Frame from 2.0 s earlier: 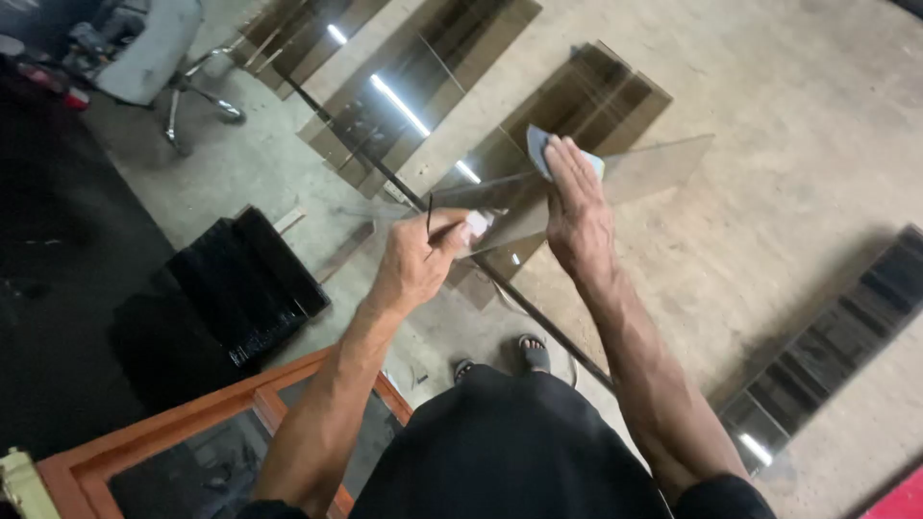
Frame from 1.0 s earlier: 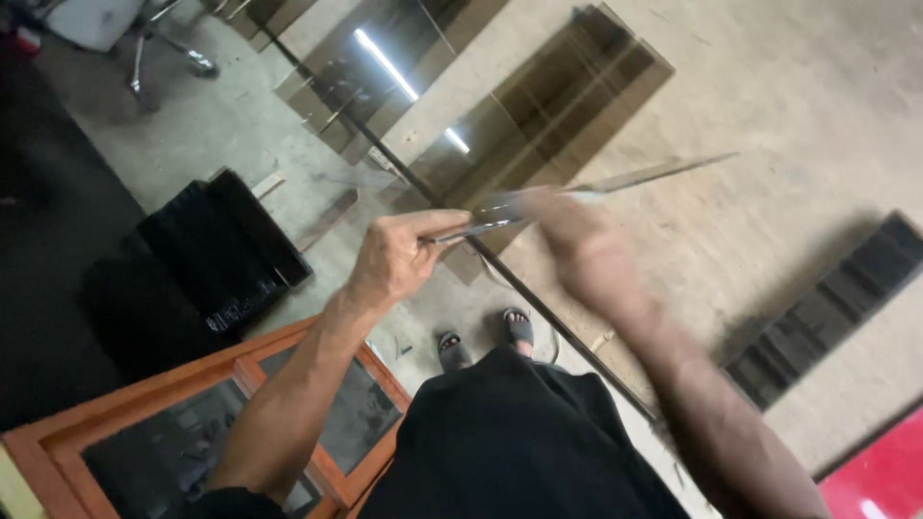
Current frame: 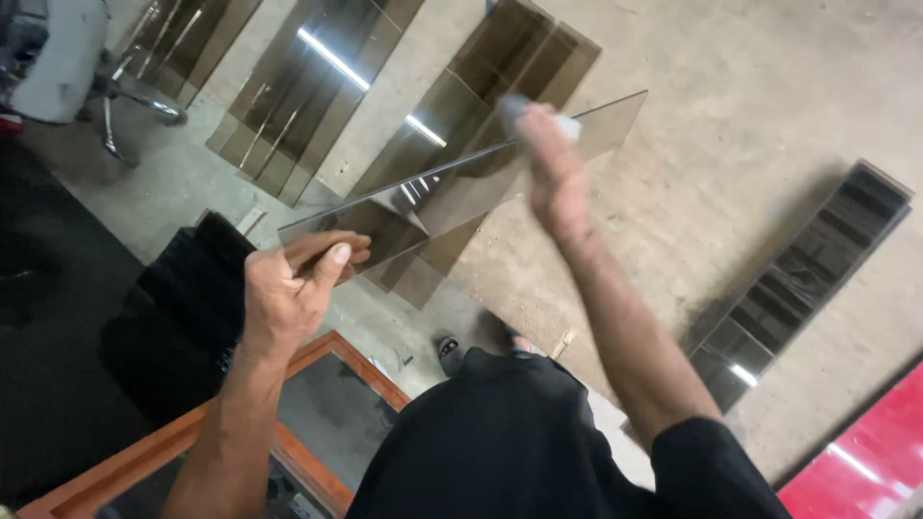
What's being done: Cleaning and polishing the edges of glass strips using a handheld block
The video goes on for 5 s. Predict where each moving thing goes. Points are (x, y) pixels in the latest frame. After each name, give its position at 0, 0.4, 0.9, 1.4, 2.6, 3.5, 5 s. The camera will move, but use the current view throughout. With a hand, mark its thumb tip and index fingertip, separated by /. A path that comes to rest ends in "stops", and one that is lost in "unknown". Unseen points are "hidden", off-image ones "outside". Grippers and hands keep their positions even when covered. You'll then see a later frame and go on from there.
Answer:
blue-grey sanding block: (534, 121) (629, 83) (642, 72) (667, 103) (636, 148) (593, 166) (621, 251)
tinted glass strip: (469, 187) (461, 181) (465, 168) (461, 177) (462, 190) (449, 211) hidden
left hand: (350, 241)/(364, 241) (338, 222)/(352, 216) (328, 210)/(331, 206) (336, 218)/(340, 219) (338, 225)/(332, 207) (335, 242)/(332, 227) unknown
right hand: (477, 164)/(456, 127) (615, 104)/(608, 73) (631, 98)/(625, 69) (675, 129)/(656, 109) (633, 161)/(611, 136) (602, 188)/(593, 165) (639, 246)/(637, 238)

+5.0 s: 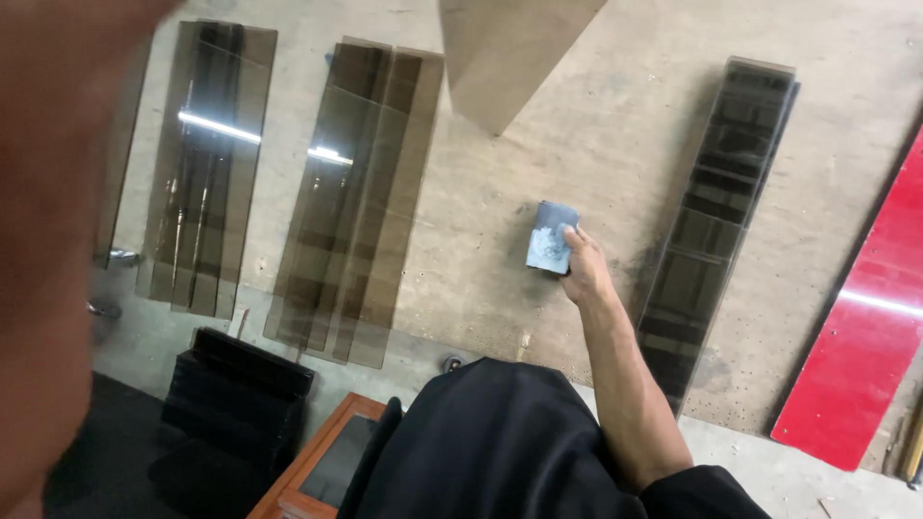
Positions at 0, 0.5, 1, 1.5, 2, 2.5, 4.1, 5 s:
blue-grey sanding block: (551, 238) (545, 134) (477, 127) (274, 271) (209, 349) (242, 384) (462, 225) (485, 202)
tinted glass strip: hidden (319, 200) (298, 268) (299, 291) (270, 336) (284, 365) (318, 340) (313, 325)
right hand: (564, 228)/(562, 219) (547, 158)/(545, 134) (473, 145)/(458, 125) (289, 290)/(250, 278) (172, 454)/(127, 441) (257, 411)/(224, 389) (489, 237)/(465, 222) (492, 234)/(475, 212)

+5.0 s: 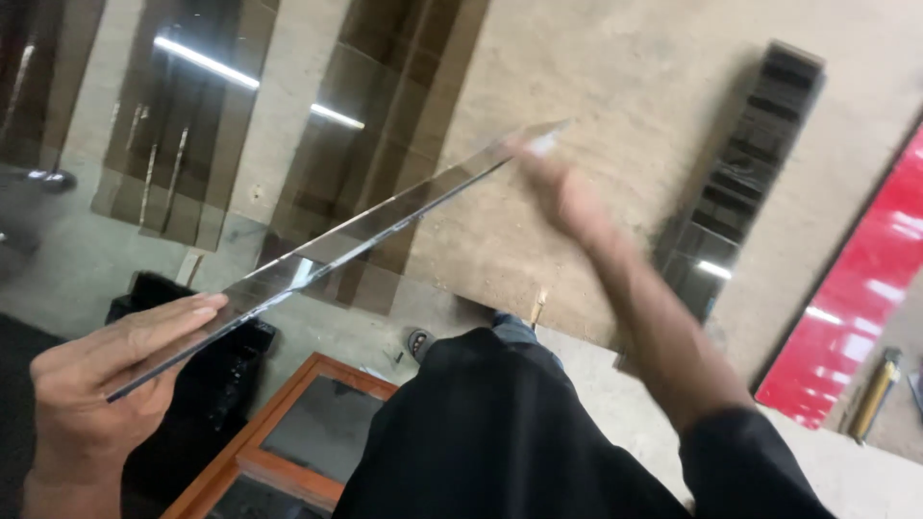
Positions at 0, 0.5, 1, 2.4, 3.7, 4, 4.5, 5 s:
blue-grey sanding block: (522, 147) (538, 135) (509, 172) (155, 168) (647, 455) (698, 471) (738, 456) (736, 431)
tinted glass strip: (361, 238) (362, 237) (367, 241) (375, 163) (633, 193) (676, 186) (682, 227) (727, 207)
left hand: (205, 333)/(221, 309) (218, 340)/(212, 312) (216, 339)/(212, 318) (117, 256)/(84, 241) (529, 308)/(532, 289) (621, 307)/(624, 286) (635, 358)/(647, 377) (492, 353)/(511, 378)
right hand: (526, 182)/(508, 157) (545, 156)/(533, 134) (518, 206)/(505, 185) (314, 156)/(283, 139) (663, 464)/(653, 459) (716, 480)/(706, 471) (754, 463)/(741, 455) (758, 427)/(743, 407)

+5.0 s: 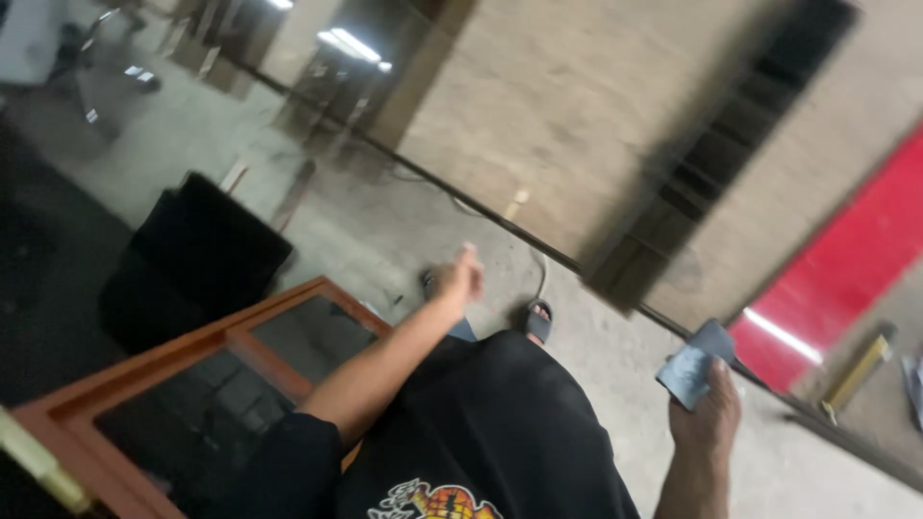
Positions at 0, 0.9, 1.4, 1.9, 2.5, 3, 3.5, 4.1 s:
blue-grey sanding block: (695, 365) (492, 192) outside outside outside outside outside (211, 26)
tinted glass strip: (378, 65) (396, 6) outside outside outside outside outside outside
left hand: (469, 244)/(482, 273) (351, 115)/(365, 125) outside outside outside outside outside/(218, 3) (196, 18)/(199, 32)
right hand: (718, 360)/(709, 344) (502, 179)/(507, 174) outside outside outside outside outside (251, 37)/(216, 5)

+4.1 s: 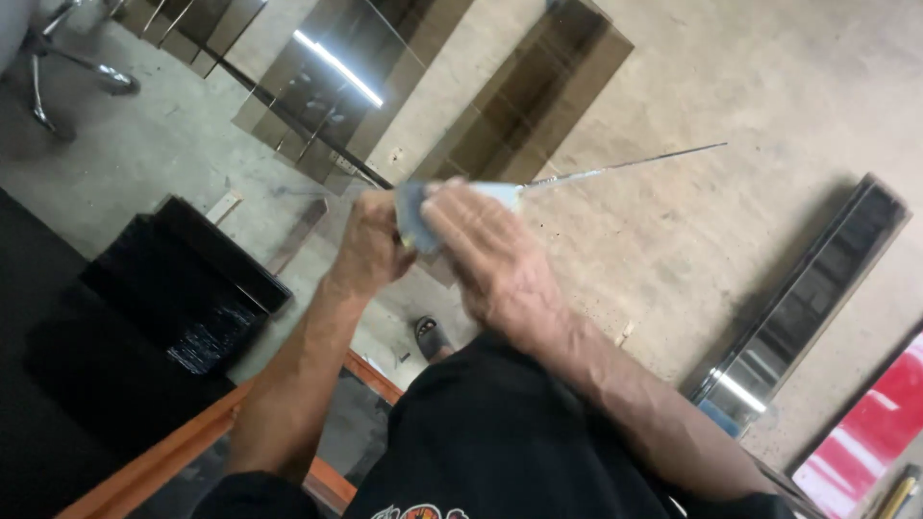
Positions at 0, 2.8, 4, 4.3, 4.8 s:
blue-grey sanding block: (440, 211) (706, 167) (663, 195) (683, 179) (673, 108)
tinted glass strip: (562, 180) (648, 182) (632, 196) (626, 180) (607, 144)
left hand: (435, 209)/(433, 221) (541, 205)/(552, 190) (525, 218)/(529, 196) (510, 213)/(515, 185) (502, 134)/(502, 133)
right hand: (481, 227)/(453, 194) (704, 186)/(684, 157) (657, 220)/(643, 185) (677, 212)/(669, 173) (658, 93)/(628, 101)

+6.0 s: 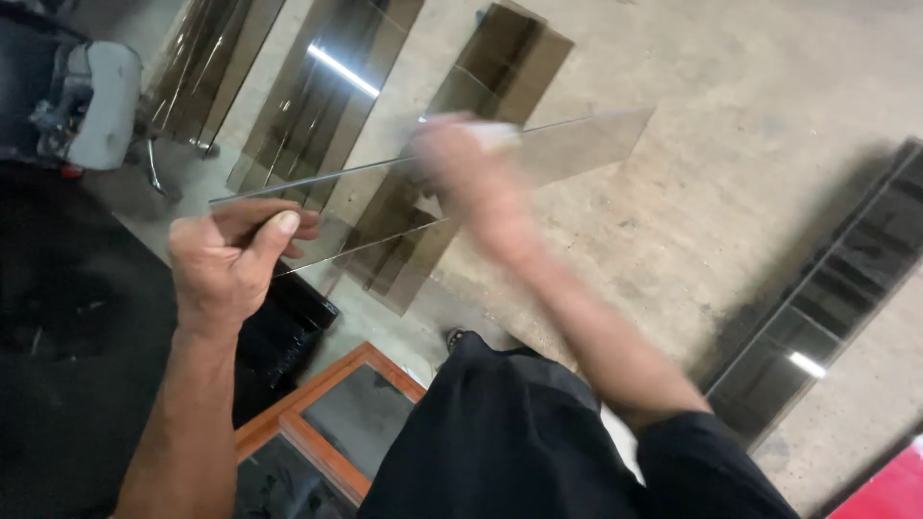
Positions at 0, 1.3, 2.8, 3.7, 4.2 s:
blue-grey sanding block: (464, 140) (739, 135) (628, 227) (553, 95) (222, 212)
tinted glass strip: (440, 185) (436, 169) (483, 73) (372, 194) (379, 200)
left hand: (296, 213)/(303, 210) (295, 181)/(296, 170) outside (227, 240)/(235, 237) (238, 247)/(223, 281)
right hand: (435, 164)/(415, 134) (747, 146)/(737, 157) (639, 218)/(630, 230) (547, 120)/(538, 87) (268, 250)/(166, 225)

